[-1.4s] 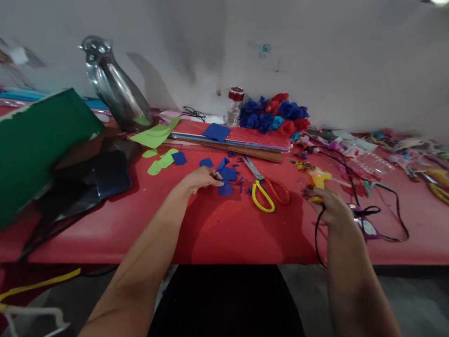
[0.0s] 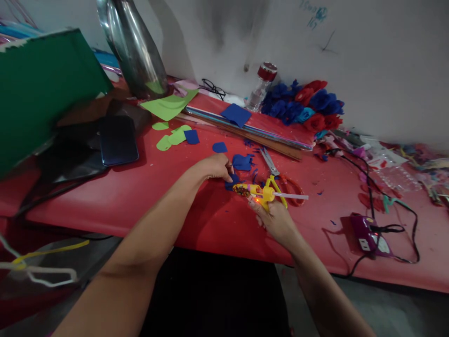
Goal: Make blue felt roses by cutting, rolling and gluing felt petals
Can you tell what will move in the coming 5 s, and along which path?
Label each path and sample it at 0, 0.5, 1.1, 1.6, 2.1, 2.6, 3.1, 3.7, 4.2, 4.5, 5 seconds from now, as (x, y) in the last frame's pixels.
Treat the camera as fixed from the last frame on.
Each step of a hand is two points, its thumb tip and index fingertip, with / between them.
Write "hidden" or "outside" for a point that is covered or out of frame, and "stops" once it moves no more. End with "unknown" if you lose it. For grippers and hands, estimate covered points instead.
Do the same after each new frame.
yellow hot glue gun: (260, 193) (266, 193) (258, 207) (262, 204) (258, 218) (328, 183) (327, 187) stops
rolled blue felt rose on a stem: hidden hidden hidden hidden hidden hidden (247, 156) (251, 135) (255, 142) (257, 145) (262, 150)
blue felt petal: (229, 184) (229, 184) (229, 184) (229, 184) (229, 184) (229, 184) (229, 184) (259, 155) (255, 155) (256, 154) hidden
left hand: (230, 183)/(231, 178) (230, 182)/(231, 178) (231, 182)/(232, 178) (230, 183)/(232, 178) (231, 182)/(232, 177) (238, 177)/(237, 172) (247, 175)/(243, 166) (256, 154)/(248, 160) (259, 159)/(251, 166) (259, 161)/(252, 167) (258, 163)/(249, 166)
right hand: (249, 200)/(257, 216) (255, 200)/(264, 222) (255, 213)/(259, 215) (260, 211)/(262, 211) (266, 222)/(265, 223) (323, 185)/(324, 198) (247, 168)/(242, 169) (278, 149)/(273, 151) (278, 149)/(269, 150) stops

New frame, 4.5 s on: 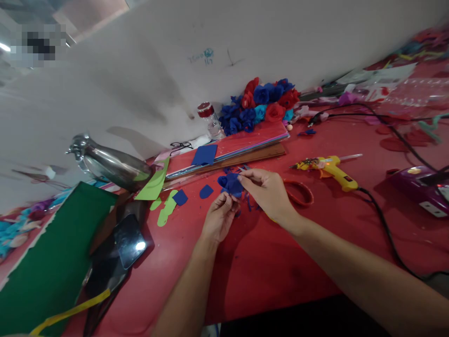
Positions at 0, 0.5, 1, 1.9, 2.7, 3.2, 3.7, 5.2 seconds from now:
rolled blue felt rose on a stem: (223, 182) (229, 184) (230, 185) (233, 189) (228, 186) (230, 182) (232, 181) (231, 186)
left hand: (233, 197)/(233, 203) (234, 197)/(232, 202) (234, 197)/(227, 196) (234, 199)/(229, 198) (231, 199)/(227, 196) (231, 196)/(229, 196) (233, 197)/(230, 195) (226, 195)/(224, 194)
right hand: (239, 178)/(236, 181) (237, 180)/(234, 183) (237, 181)/(234, 183) (243, 175)/(243, 175) (227, 199)/(230, 193) (229, 194)/(230, 191) (231, 193)/(233, 193) (227, 198)/(231, 197)

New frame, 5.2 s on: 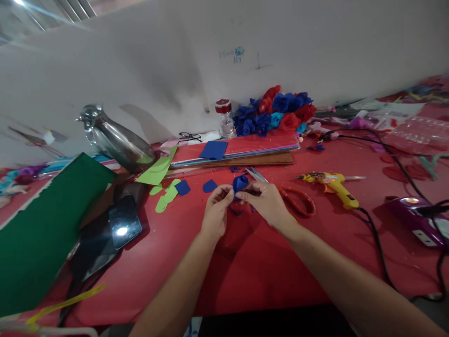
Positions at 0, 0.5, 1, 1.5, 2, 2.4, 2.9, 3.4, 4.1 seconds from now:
rolled blue felt rose on a stem: (240, 183) (241, 183) (236, 187) (232, 189) (231, 187) (230, 178) (228, 177) (229, 180) (231, 189)
right hand: (235, 194)/(238, 194) (234, 196)/(241, 196) (230, 201)/(232, 196) (233, 198)/(228, 195) (234, 196)/(232, 194) (240, 187)/(237, 191) (233, 196)/(232, 199) stops

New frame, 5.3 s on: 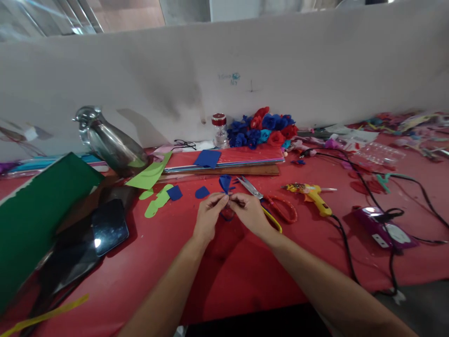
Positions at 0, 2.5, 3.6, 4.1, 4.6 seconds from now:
yellow hot glue gun: (313, 194) hidden (304, 181) (307, 186) (309, 190)
rolled blue felt rose on a stem: (225, 183) (228, 184) (223, 183) (220, 180) (198, 176)
left hand: (228, 197)/(227, 197) (228, 198)/(226, 198) (223, 196)/(223, 197) (218, 193)/(216, 191) (202, 189)/(200, 188)

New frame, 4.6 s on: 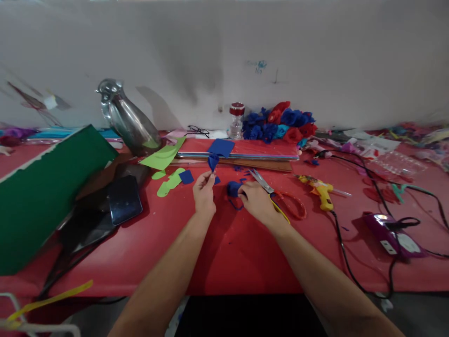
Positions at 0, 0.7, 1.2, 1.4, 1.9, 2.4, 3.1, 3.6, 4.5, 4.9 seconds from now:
rolled blue felt rose on a stem: (213, 162) (197, 160) (210, 159) (210, 163) (221, 161) (227, 164) (224, 164) (237, 167) (243, 170) (244, 170)
blue felt petal: (217, 180) (217, 180) (217, 180) (222, 179) (238, 177) (236, 181) (249, 175) (238, 184) (240, 178) (240, 180)
left hand: (216, 175)/(213, 175) (204, 173)/(201, 172) (211, 173)/(207, 171) (210, 173)/(207, 172) (221, 177)/(218, 175) (229, 178)/(226, 178) (226, 178)/(222, 178) (234, 186)/(233, 183) (241, 185)/(239, 184) (241, 187)/(239, 185)
right hand: (242, 195)/(239, 196) (242, 195)/(239, 197) (224, 189)/(221, 191) (216, 184)/(212, 186) (241, 180)/(243, 183) (241, 182)/(240, 184) (245, 177)/(248, 176) (235, 186)/(233, 186) (242, 179)/(247, 181) (240, 180)/(249, 175)

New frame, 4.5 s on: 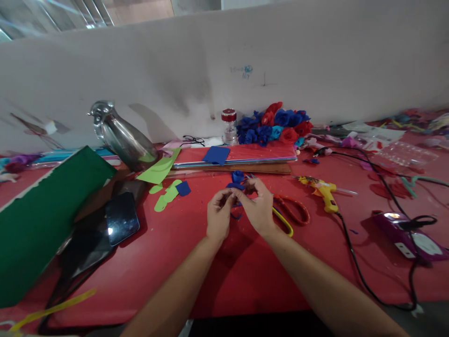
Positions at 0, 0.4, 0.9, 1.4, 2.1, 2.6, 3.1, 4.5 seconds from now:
yellow hot glue gun: (325, 190) (325, 190) (325, 190) (325, 190) (325, 190) (325, 190) (325, 190) (334, 183)
rolled blue felt rose on a stem: (237, 178) (238, 179) (227, 175) (221, 175) (224, 183) (224, 175) (226, 176) (222, 175)
blue felt petal: (235, 187) (234, 189) (232, 190) (237, 187) (244, 186) (246, 186) (243, 184) (226, 219)
left hand: (236, 195)/(235, 193) (236, 196)/(234, 194) (232, 194)/(229, 192) (226, 190)/(222, 189) (229, 192)/(224, 191) (228, 191)/(224, 190) (231, 191)/(226, 191) (225, 188)/(222, 190)
right hand: (236, 189)/(242, 190) (234, 189)/(243, 183) (230, 195)/(234, 190) (234, 193)/(238, 196) (239, 188)/(238, 190) (239, 189)/(238, 190) (237, 187)/(238, 192) (318, 191)/(323, 189)

